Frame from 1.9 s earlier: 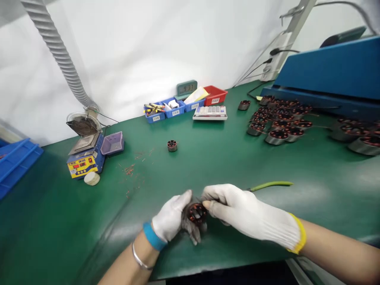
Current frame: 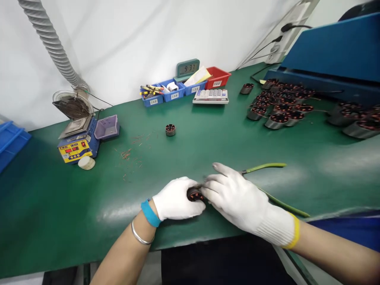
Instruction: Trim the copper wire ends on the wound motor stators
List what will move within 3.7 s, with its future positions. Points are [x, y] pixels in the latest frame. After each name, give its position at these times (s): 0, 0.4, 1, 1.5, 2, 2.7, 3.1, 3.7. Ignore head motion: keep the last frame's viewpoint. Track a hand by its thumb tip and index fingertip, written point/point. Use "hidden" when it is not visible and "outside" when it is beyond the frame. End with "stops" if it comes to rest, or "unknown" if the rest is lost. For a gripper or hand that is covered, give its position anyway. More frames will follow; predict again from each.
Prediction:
copper-wound motor stator: [195, 195] [191, 188] [185, 188] [186, 190] stops
left hand: [203, 207]/[202, 194] [201, 199]/[193, 185] [193, 190]/[172, 159] [193, 197]/[175, 155] [195, 203]/[183, 161] [204, 199]/[186, 173] [198, 199]/[186, 188] [195, 199]/[187, 186]
right hand: [212, 192]/[203, 191] [203, 190]/[205, 194] [206, 179]/[192, 161] [195, 177]/[189, 172] [199, 173]/[198, 166] [198, 176]/[198, 175] [201, 177]/[201, 174] [215, 185]/[215, 187]

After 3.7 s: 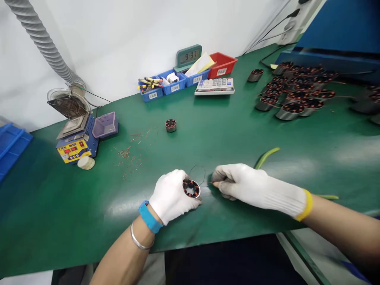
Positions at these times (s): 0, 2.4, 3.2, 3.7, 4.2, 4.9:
copper-wound motor stator: [191, 189] [203, 198] [192, 187] [193, 188] stops
left hand: [198, 199]/[189, 185] [221, 217]/[208, 184] [201, 199]/[184, 153] [202, 201]/[182, 153] stops
right hand: [219, 184]/[219, 185] [225, 193]/[227, 197] [195, 177]/[189, 170] [196, 172]/[188, 164] unknown

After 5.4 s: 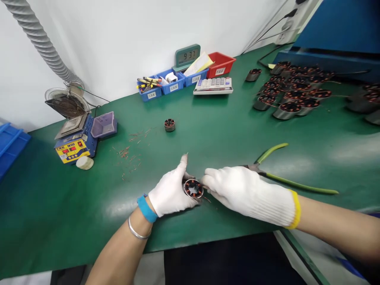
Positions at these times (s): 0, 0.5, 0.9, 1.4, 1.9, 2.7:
copper-wound motor stator: [194, 189] [192, 177] [199, 196] [197, 190] stops
left hand: [201, 202]/[186, 154] [201, 194]/[196, 175] [199, 186]/[195, 195] [196, 183]/[195, 174] [206, 202]/[197, 186] [204, 206]/[198, 181]

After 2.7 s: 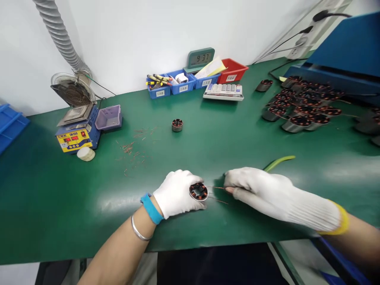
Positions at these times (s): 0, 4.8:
copper-wound motor stator: [198, 192] [178, 179]
left hand: [207, 210]/[202, 184] [184, 179]/[182, 177]

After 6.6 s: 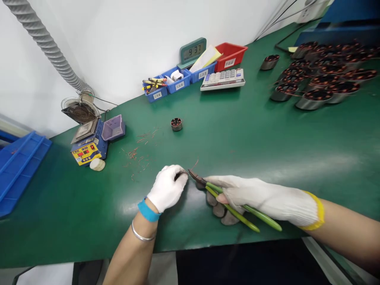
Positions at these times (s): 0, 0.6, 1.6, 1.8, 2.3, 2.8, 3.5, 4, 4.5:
copper-wound motor stator: [178, 177] [294, 109] stops
copper-wound motor stator: [176, 124] [176, 124] [176, 124] [176, 124] [178, 157] [193, 186] [196, 188] [194, 191] [193, 188]
green-handled wire cutters: [230, 199] [219, 189] [225, 192] [225, 192] [225, 192] [236, 182] [252, 165] stops
left hand: [183, 175]/[185, 183] [165, 156]/[165, 154] [171, 157]/[167, 152] [166, 156]/[162, 149] [179, 172]/[168, 150] [196, 193]/[194, 176] [181, 163]/[178, 170] [191, 204]/[199, 173] [202, 196]/[192, 183]
right hand: [216, 203]/[205, 190] [215, 195]/[211, 183] [211, 146]/[215, 130] [179, 150]/[178, 130] [181, 160]/[180, 155] [234, 189]/[227, 166] [195, 198]/[194, 181] [203, 182]/[191, 175] unknown

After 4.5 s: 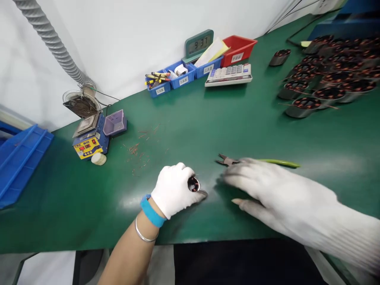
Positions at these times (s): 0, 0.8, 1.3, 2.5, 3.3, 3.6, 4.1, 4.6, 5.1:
copper-wound motor stator: [193, 184] [196, 188] [196, 186] [192, 189] [202, 190] [201, 188] [228, 203] [224, 213] [205, 197]
left hand: [201, 193]/[192, 180] [205, 195]/[197, 185] [201, 192]/[199, 185] [197, 203]/[192, 178] [204, 192]/[202, 186] [216, 199]/[204, 171] [223, 221]/[210, 215] [214, 211]/[196, 201] [218, 202]/[217, 182]

